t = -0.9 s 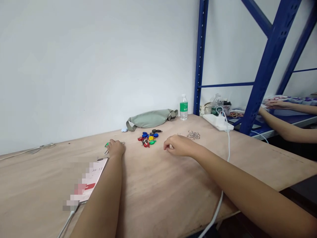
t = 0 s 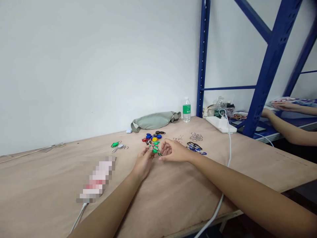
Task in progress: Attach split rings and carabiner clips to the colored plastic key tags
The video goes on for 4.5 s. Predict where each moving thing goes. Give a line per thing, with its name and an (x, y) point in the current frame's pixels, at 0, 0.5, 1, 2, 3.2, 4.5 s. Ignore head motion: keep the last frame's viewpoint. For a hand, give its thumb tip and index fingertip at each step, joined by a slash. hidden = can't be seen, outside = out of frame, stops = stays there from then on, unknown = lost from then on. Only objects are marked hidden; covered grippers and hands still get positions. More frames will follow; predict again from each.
green key tag: (156, 151) (156, 154) (157, 154) hidden (164, 168) (164, 168)
green carabiner clip: (159, 153) (167, 164) hidden hidden (156, 152) (157, 153)
left hand: (155, 149)/(155, 148) (155, 149)/(155, 149) (155, 148)/(159, 149) (159, 151)/(160, 151) (156, 149)/(154, 147) (163, 156)/(161, 148)
right hand: (160, 160)/(162, 150) (163, 160)/(160, 159) (158, 151)/(160, 160) (163, 152)/(167, 158) (161, 155)/(159, 150) (161, 149)/(162, 148)

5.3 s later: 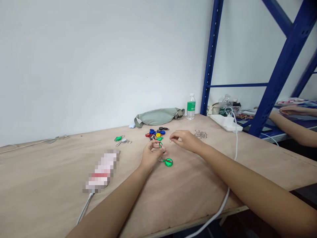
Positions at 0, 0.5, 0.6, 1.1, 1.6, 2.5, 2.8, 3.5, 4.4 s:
green key tag: (168, 162) (168, 162) (168, 162) (168, 163) (169, 158) (172, 147) (174, 148) (175, 146) hidden
green carabiner clip: (161, 145) (162, 144) (164, 146) (182, 140) (191, 147) hidden hidden hidden hidden
metal split ring: (161, 160) (161, 160) (161, 160) hidden hidden (167, 152) (167, 154) (165, 150) (166, 151)
left hand: (167, 148)/(161, 142) (166, 148)/(161, 141) (168, 150)/(161, 141) (166, 160)/(170, 152) (171, 164)/(172, 158) (168, 152)/(165, 146) (169, 151)/(166, 149) (165, 148)/(165, 148) (164, 149)/(166, 150)
right hand: (173, 139)/(169, 141) (184, 135)/(182, 136) (175, 139)/(172, 137) (182, 138)/(180, 137) unknown

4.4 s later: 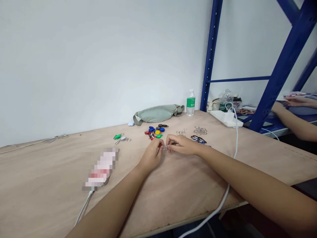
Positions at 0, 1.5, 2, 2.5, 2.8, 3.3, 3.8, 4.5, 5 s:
green key tag: hidden (172, 142) (173, 144) (172, 143) (172, 145) (172, 144) (172, 145) (166, 146) (166, 148)
metal split ring: (165, 148) (165, 146) (165, 146) (164, 146) (164, 147) (164, 148) (165, 147) (169, 140) (168, 140)
left hand: (163, 146)/(165, 148) (169, 151)/(166, 144) (167, 149)/(166, 144) (167, 153)/(165, 145) (167, 152)/(166, 146) (167, 154)/(165, 145) (169, 155)/(165, 144) (159, 147)/(156, 140) (168, 152)/(166, 143)
right hand: (170, 147)/(168, 148) (168, 146)/(167, 147) (168, 147)/(167, 148) (168, 145)/(166, 145) (168, 147)/(167, 148) (168, 147)/(167, 147) (168, 146)/(166, 145) (167, 142)/(167, 141) (167, 142)/(169, 139)

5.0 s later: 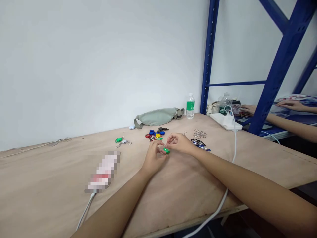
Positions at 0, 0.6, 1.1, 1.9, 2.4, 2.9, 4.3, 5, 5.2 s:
green key tag: (166, 151) (156, 145) (148, 140) stops
white key tag: (124, 141) (124, 141) (123, 141) (140, 141) (154, 148) (157, 149) (160, 149) (159, 151) hidden
silver carabiner clip: (119, 145) (119, 145) hidden hidden hidden (161, 153) (166, 154) hidden hidden
metal split ring: (168, 143) (198, 129) (195, 133) hidden hidden hidden hidden hidden hidden
left hand: (168, 155)/(166, 146) (163, 147)/(163, 144) (131, 144)/(128, 140) (140, 139)/(142, 140) (155, 143)/(154, 146) (158, 145)/(157, 146) (164, 151)/(163, 143) (161, 149)/(159, 148) (161, 148)/(159, 148)
right hand: (167, 146)/(169, 142) (199, 128)/(201, 128) (198, 133)/(197, 132) (159, 146)/(158, 140) (162, 146)/(163, 142) (160, 157)/(162, 152) (165, 150)/(166, 147) (161, 150)/(160, 148) (162, 149)/(160, 149)

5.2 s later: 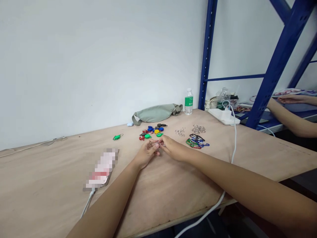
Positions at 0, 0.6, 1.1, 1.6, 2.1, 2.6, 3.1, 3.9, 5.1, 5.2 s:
left hand: (160, 144)/(158, 144) (160, 145)/(161, 142) (160, 145)/(160, 146) (160, 146)/(160, 145) (162, 147)/(162, 141) (164, 148)/(161, 143) (157, 142)/(155, 142) (166, 149)/(162, 144) (167, 153)/(164, 151) (167, 154)/(165, 152)
right hand: (160, 146)/(159, 145) (162, 145)/(161, 147) (163, 147)/(161, 149) (166, 135)/(165, 135) (163, 140)/(161, 140) (161, 142)/(160, 141) (162, 142)/(161, 141) (161, 139)/(163, 139) (163, 144)/(162, 144) (163, 144)/(162, 145)

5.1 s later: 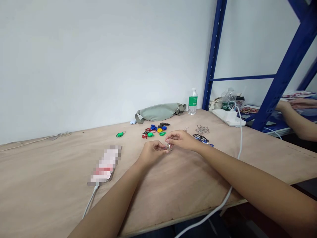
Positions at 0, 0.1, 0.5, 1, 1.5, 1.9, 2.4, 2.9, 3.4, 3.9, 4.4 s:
silver carabiner clip: (167, 145) (168, 146) (169, 147) (170, 148) (169, 143) (166, 145) (168, 139) (192, 141) hidden hidden hidden
left hand: (170, 152)/(168, 150) (170, 152)/(168, 150) (170, 152)/(169, 151) (170, 153)/(170, 152) (171, 148)/(169, 147) (167, 148)/(166, 145) (166, 146)/(166, 139) (163, 150)/(167, 146) (163, 142)/(166, 142) (162, 143)/(164, 144) (163, 144)/(165, 144)
right hand: (167, 142)/(165, 142) (167, 143)/(165, 143) (167, 144)/(166, 144) (169, 144)/(166, 147) (177, 136)/(174, 136) (181, 133)/(177, 132) (172, 138)/(168, 137) (193, 137)/(191, 136) (167, 146)/(166, 141) (167, 144)/(166, 140) (170, 147)/(166, 147)

